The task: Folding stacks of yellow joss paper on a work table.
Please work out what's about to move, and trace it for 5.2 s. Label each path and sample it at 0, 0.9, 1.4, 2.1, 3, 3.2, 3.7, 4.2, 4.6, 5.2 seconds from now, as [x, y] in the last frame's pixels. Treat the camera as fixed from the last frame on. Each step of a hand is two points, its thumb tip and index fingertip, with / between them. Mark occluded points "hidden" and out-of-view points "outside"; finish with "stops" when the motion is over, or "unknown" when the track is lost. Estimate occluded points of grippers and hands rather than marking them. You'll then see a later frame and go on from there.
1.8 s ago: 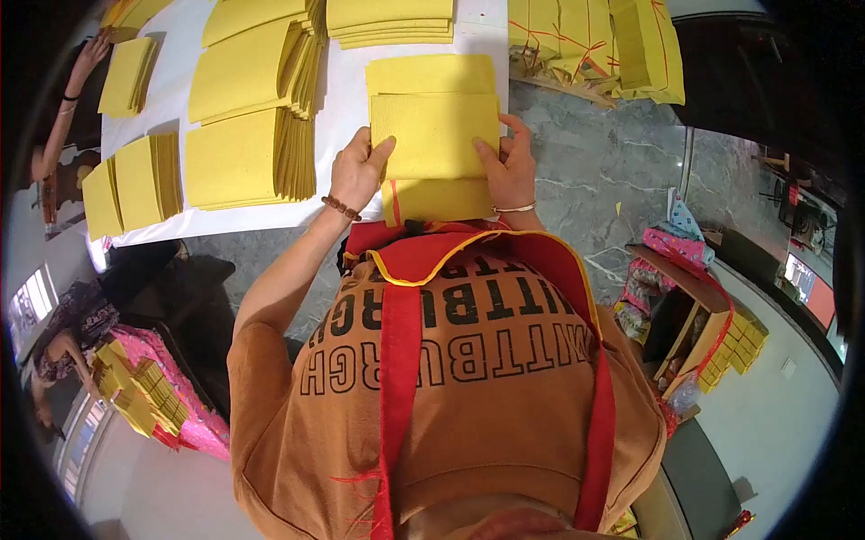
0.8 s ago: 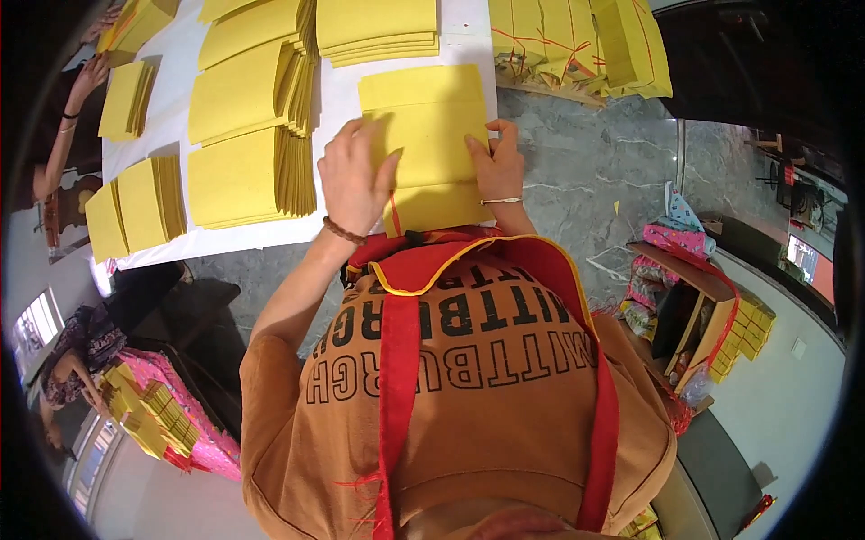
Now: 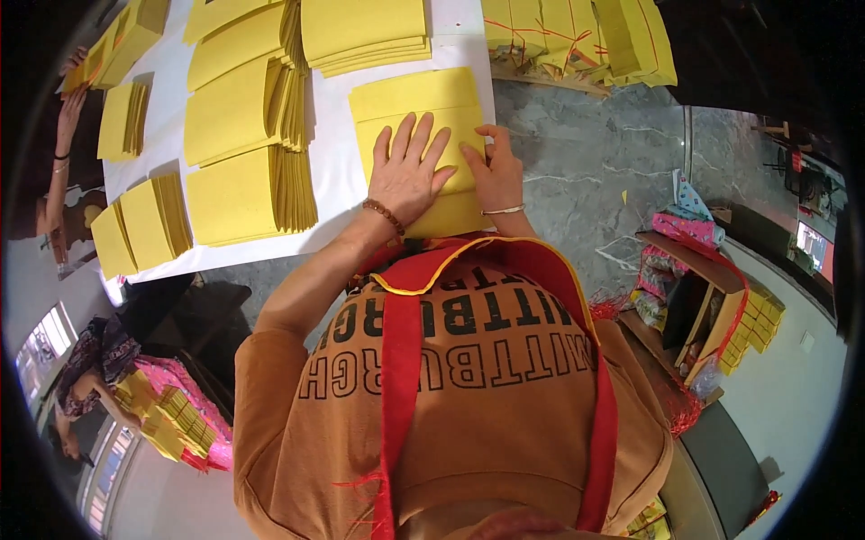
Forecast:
folded yellow joss paper bundle: [422, 151] [426, 158] [426, 152] [356, 8] [370, 24] [366, 21] [363, 15] stops
left hand: [448, 170]/[445, 131] [418, 173]/[399, 128] [427, 190]/[426, 139] [346, 30]/outside [371, 65]/[385, 12] [370, 62]/[381, 8] [375, 104]/[331, 77] [388, 98]/[358, 73] [386, 100]/[354, 76] [393, 115]/[360, 94]
right hand: [468, 149]/[483, 132] [404, 183]/[402, 142] [436, 174]/[447, 129] [502, 120]/[495, 105] [449, 44]/[443, 32] [492, 88]/[491, 70] [454, 85]/[473, 55] [459, 73]/[454, 60] [472, 64]/[464, 51] [473, 70]/[462, 63]

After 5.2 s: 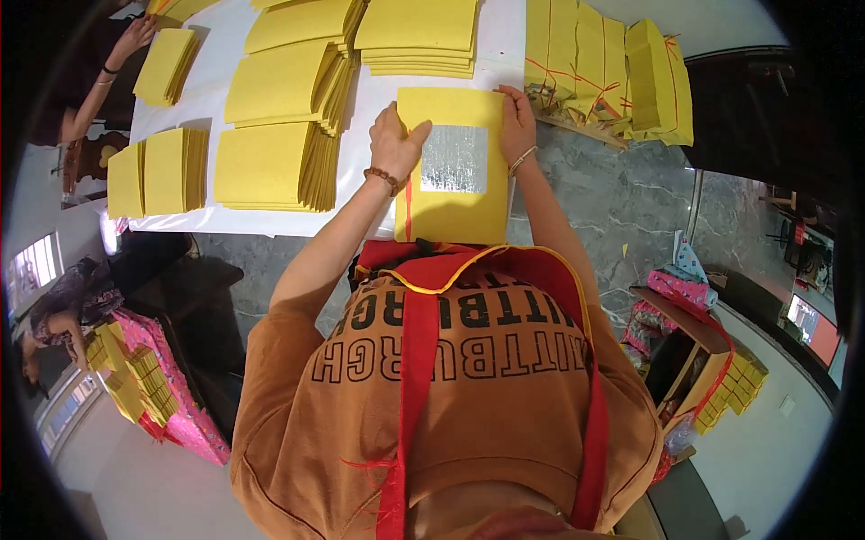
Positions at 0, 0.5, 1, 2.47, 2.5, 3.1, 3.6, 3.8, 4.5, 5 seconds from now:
left hand: [426, 124]/[399, 99] [420, 103]/[383, 80] [369, 107]/[372, 95] [418, 197]/[414, 200] [419, 196]/[414, 200] [418, 193]/[414, 199] [421, 218]/[438, 205] [411, 217]/[438, 211] [407, 221]/[418, 207] [410, 191]/[416, 162]
right hand: [506, 98]/[498, 90] [527, 96]/[520, 83] [519, 140]/[536, 115] [512, 207]/[487, 199] [510, 208]/[487, 198] [485, 215]/[489, 197] [488, 206]/[488, 192] [491, 201]/[490, 187] stops

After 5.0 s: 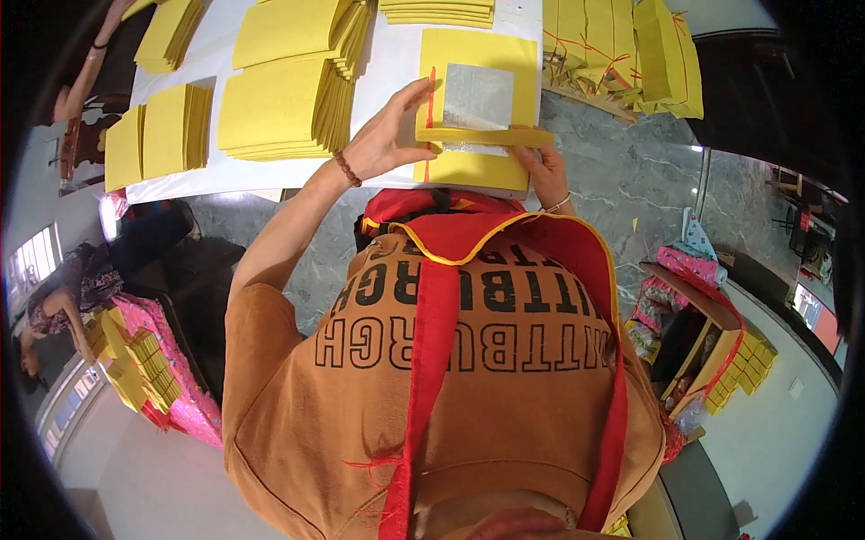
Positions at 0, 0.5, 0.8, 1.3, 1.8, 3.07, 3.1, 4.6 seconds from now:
folded yellow joss paper bundle: [480, 105] [470, 125] [467, 140] [469, 113] [469, 110] [471, 112] stops
left hand: [430, 132]/[437, 102] [399, 148]/[429, 128] [401, 168]/[423, 152] [412, 128]/[415, 120] [415, 124]/[414, 121] [421, 117]/[425, 96] [424, 112]/[429, 90] [461, 125]/[464, 91]
right hand: [516, 151]/[515, 134] [516, 181]/[508, 166] [505, 177]/[496, 152] [506, 155]/[501, 138] [508, 133]/[527, 111] [507, 134]/[508, 126] [507, 133]/[508, 125] [474, 130]/[492, 90]

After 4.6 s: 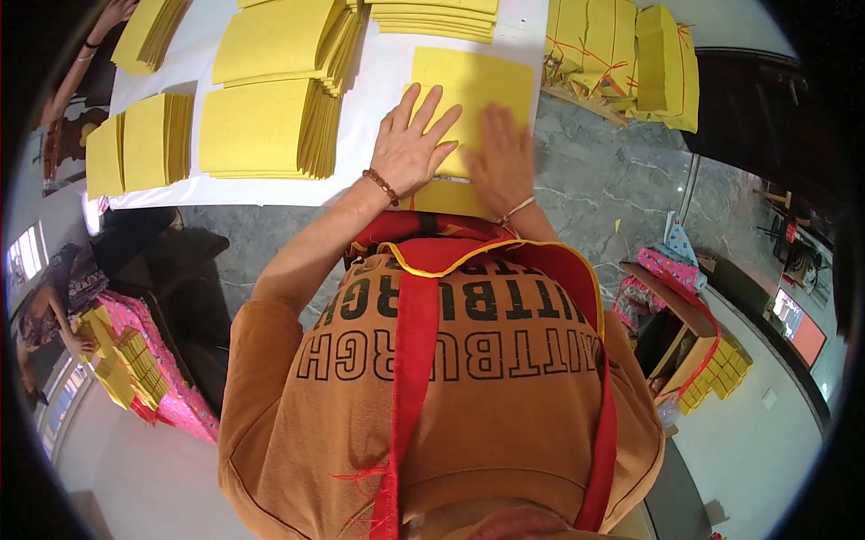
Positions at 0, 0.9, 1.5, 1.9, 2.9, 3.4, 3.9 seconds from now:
folded yellow joss paper bundle: [465, 135] [488, 87] outside outside [439, 7] stops
left hand: [451, 144]/[457, 108] [445, 106]/[487, 74] outside [430, 28]/outside [412, 202]/[423, 177] [407, 175]/[407, 172] [403, 163]/[404, 168]
right hand: [465, 149]/[487, 108] [525, 117]/[530, 96] [537, 129]/[530, 116] [526, 114]/[529, 96] [491, 157]/[497, 138] [526, 140]/[505, 138] [529, 146]/[509, 137]

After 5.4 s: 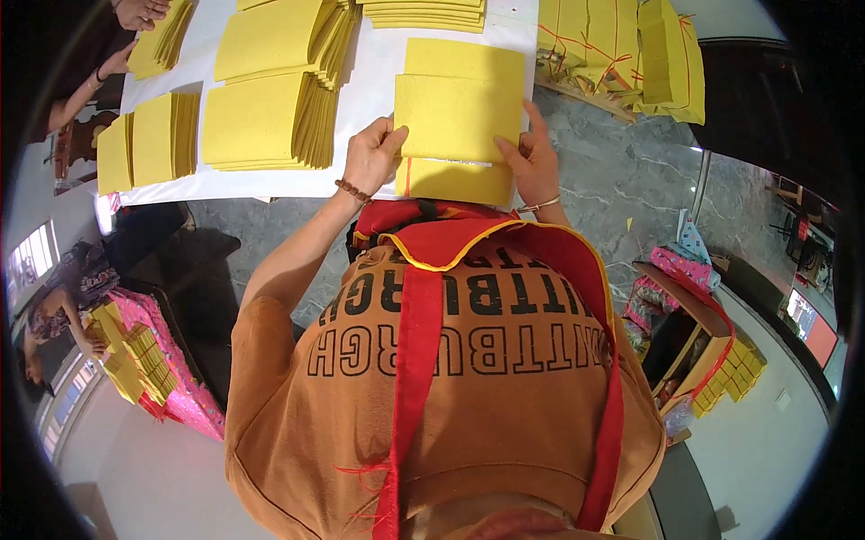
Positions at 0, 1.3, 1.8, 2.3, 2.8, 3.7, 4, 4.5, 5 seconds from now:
folded yellow joss paper bundle: [458, 119] [459, 114] [460, 113] [463, 114] outside outside outside outside outside
left hand: [405, 132]/[401, 145] [481, 148]/[489, 114] [449, 128]/[463, 96] [462, 162]/[463, 104] [408, 32]/outside [397, 9]/outside [403, 6]/outside [422, 154]/[449, 125] [414, 167]/[412, 162]
right hand: [502, 140]/[508, 122] [496, 142]/[504, 122] [442, 142]/[464, 101] [480, 122]/[501, 88] [562, 128]/[553, 113] [517, 132]/[520, 115] [509, 142]/[513, 122] [487, 147]/[491, 129] [525, 130]/[498, 133]

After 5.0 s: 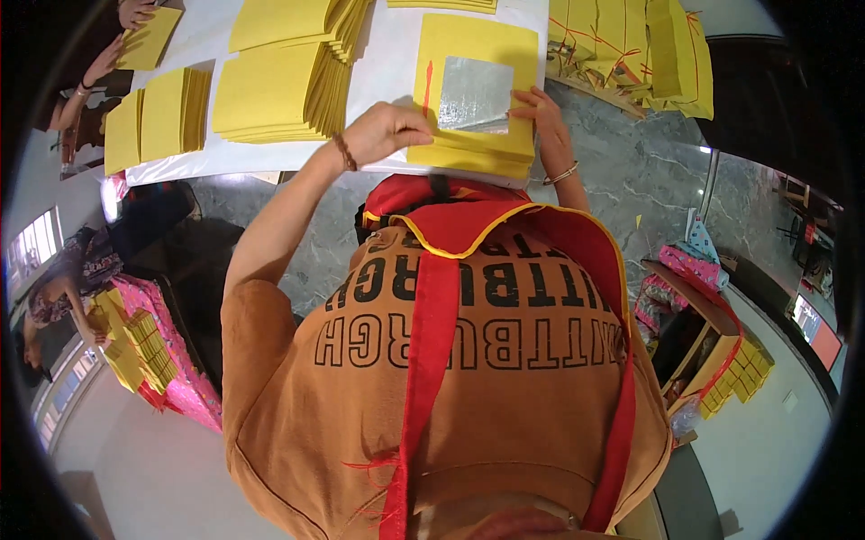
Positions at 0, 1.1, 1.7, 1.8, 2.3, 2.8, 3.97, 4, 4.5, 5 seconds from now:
left hand: [427, 141]/[425, 137] [428, 125]/[422, 130] [414, 97]/[437, 77] [430, 102]/[446, 85] [420, 140]/[423, 129] [421, 95]/[413, 108] [490, 118]/[495, 83] [489, 118]/[494, 84] [456, 87]/[449, 46] [469, 134]/[477, 84]
right hand: [538, 108]/[511, 111] [536, 121]/[511, 111] [519, 124]/[514, 103] [522, 122]/[515, 101] [510, 152]/[506, 138] [509, 107]/[520, 86] [509, 106]/[523, 83] [510, 105]/[526, 78] [451, 115]/[462, 74] [486, 106]/[511, 66]

